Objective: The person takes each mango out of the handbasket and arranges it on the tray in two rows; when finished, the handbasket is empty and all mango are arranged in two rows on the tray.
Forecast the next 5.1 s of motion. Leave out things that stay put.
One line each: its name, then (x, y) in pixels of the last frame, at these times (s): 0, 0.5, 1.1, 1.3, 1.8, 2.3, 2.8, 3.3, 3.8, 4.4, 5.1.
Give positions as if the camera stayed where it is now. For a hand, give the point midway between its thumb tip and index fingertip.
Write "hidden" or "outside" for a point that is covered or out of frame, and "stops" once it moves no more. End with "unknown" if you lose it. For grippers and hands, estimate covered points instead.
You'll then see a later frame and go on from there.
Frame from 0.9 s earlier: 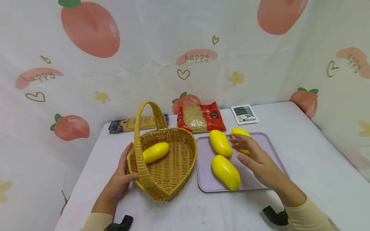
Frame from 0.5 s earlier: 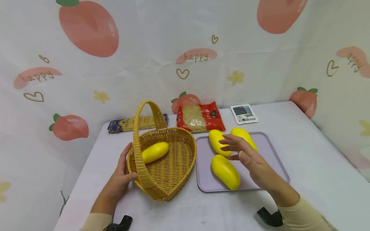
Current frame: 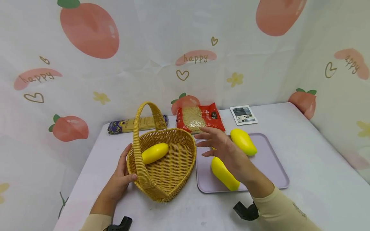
yellow mango: (154, 153) (154, 153) (154, 153) (154, 153) (152, 161) (154, 166) (153, 162) (152, 155) (153, 153) (164, 149) (187, 154)
right hand: (207, 133) (173, 133) (145, 131) (143, 132) (141, 149) (145, 169) (149, 164) (148, 155) (148, 153) (160, 150) (183, 154)

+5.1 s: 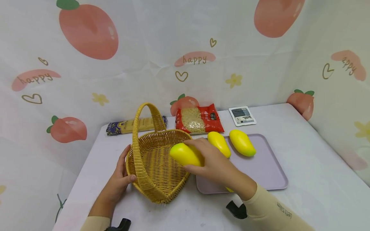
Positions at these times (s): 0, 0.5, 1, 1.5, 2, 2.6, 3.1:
yellow mango: (186, 155) (205, 157) (234, 155) (249, 155) (252, 164) (252, 169) (251, 170)
right hand: (182, 155) (202, 158) (230, 154) (246, 151) (248, 160) (249, 164) (248, 163)

